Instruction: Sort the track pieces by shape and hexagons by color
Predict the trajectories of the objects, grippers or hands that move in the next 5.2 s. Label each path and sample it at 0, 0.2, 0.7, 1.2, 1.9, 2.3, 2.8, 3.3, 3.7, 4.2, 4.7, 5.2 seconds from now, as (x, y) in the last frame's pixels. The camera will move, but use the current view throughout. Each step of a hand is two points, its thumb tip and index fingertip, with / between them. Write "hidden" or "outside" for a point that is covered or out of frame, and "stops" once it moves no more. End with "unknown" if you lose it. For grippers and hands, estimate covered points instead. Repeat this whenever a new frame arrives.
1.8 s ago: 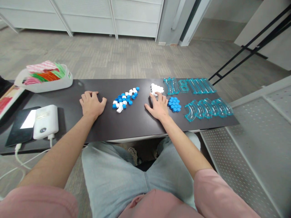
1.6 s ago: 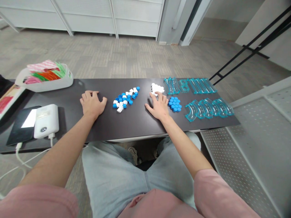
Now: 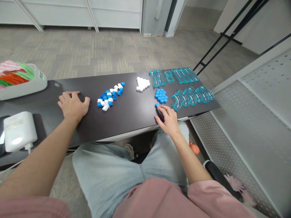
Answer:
blue hexagon piece: hidden hidden hidden hidden hidden hidden (111, 102) (123, 107) (142, 110) (160, 109) (161, 106) (161, 105)
right hand: (156, 116)/(156, 106) (156, 116)/(156, 105) (156, 113)/(156, 103) (155, 113)/(157, 102) (155, 113)/(157, 101) (153, 114)/(153, 104) (112, 113)/(108, 102) (123, 109)/(121, 106) (140, 110)/(139, 109) (160, 110)/(159, 107) (162, 107)/(161, 106) (161, 106)/(161, 105)

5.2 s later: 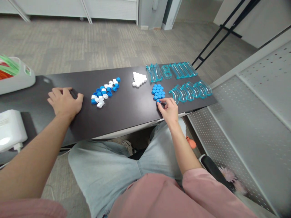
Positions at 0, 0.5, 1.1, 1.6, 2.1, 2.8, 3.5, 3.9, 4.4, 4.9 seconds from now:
white hexagon piece: (100, 104) (100, 104) (100, 104) (100, 104) (100, 104) (116, 104) (134, 91) (126, 87) (128, 81) (133, 80)
right hand: (158, 102)/(158, 101) (159, 102)/(158, 101) (159, 101)/(158, 100) (159, 103)/(157, 101) (113, 112)/(107, 103) (115, 105)/(113, 104) (136, 95)/(134, 91) (127, 95)/(125, 88) (124, 83)/(127, 78) (129, 80)/(130, 78)

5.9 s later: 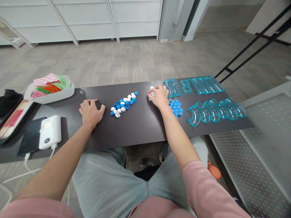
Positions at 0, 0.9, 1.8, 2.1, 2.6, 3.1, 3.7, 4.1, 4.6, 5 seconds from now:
white hexagon piece: (133, 94) (133, 94) (133, 94) (133, 95) (134, 88) (146, 91) (149, 92) stops
left hand: (102, 105)/(98, 101) (103, 105)/(98, 100) (131, 96)/(130, 96) (131, 97)/(130, 97) (134, 90)/(135, 87) (145, 94)/(147, 92) (147, 92)/(148, 92) (149, 92)/(149, 93) (149, 92)/(148, 93) (140, 93)/(137, 92)
right hand: (148, 93)/(148, 94) (131, 102)/(132, 104) (110, 140)/(119, 138) (110, 140)/(119, 139) stops

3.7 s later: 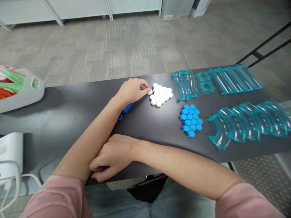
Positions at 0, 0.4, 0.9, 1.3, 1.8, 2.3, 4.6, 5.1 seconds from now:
blue hexagon piece: hidden hidden hidden (133, 95) (139, 86) (169, 123) (180, 122) (180, 122)
left hand: (148, 91)/(149, 91) (150, 92)/(150, 92) (151, 91)/(150, 91) (137, 94)/(133, 92) (141, 92)/(140, 87) (171, 127)/(175, 127) (174, 125)/(175, 122) (174, 125)/(174, 121)
right hand: (92, 174)/(105, 170) (92, 174)/(105, 169) (92, 173)/(105, 169) (92, 174)/(106, 169) (93, 174)/(106, 170) (107, 185)/(101, 196) unknown

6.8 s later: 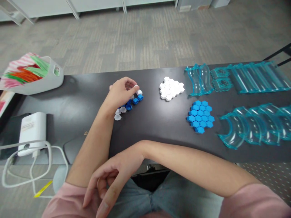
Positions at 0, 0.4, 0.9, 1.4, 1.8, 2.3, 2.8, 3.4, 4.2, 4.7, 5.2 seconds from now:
white hexagon piece: (135, 88) (134, 87) hidden hidden hidden hidden hidden (135, 88) (149, 87) (154, 88) (158, 88)
white hexagon piece: (139, 93) (139, 93) (141, 93) (142, 88) (154, 94) (158, 94) stops
left hand: (138, 88)/(135, 87) (134, 90)/(136, 83) (140, 93)/(143, 92) (143, 89)/(147, 86) (153, 96)/(154, 94) (155, 96)/(157, 91) (157, 95)/(158, 91) (137, 81)/(137, 81) (149, 84)/(148, 86) (153, 84)/(151, 88) (157, 85)/(154, 89)
right hand: (98, 216)/(85, 206) outside/(90, 207) (95, 217)/(89, 207) (92, 214)/(89, 207) (116, 212)/(86, 207) (117, 209)/(87, 208) (117, 210)/(86, 208) (112, 212)/(87, 206) (92, 212)/(86, 205) (90, 215)/(89, 209) (107, 213)/(91, 211)

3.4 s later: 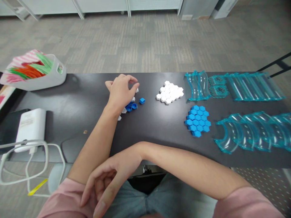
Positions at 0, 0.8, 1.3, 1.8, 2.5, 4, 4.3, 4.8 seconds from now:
white hexagon piece: (137, 90) (150, 90) (155, 91) (158, 91) stops
blue hexagon piece: (142, 101) (142, 101) hidden hidden (146, 103) (187, 116) stops
left hand: (139, 83)/(139, 83) (150, 87)/(148, 89) (154, 88)/(151, 91) (158, 88)/(155, 92) (148, 98)/(147, 96) (177, 118)/(182, 113) stops
right hand: (108, 211)/(83, 205) (89, 210)/(83, 204) (87, 214)/(85, 208) (104, 212)/(87, 210) (106, 212)/(84, 206) unknown

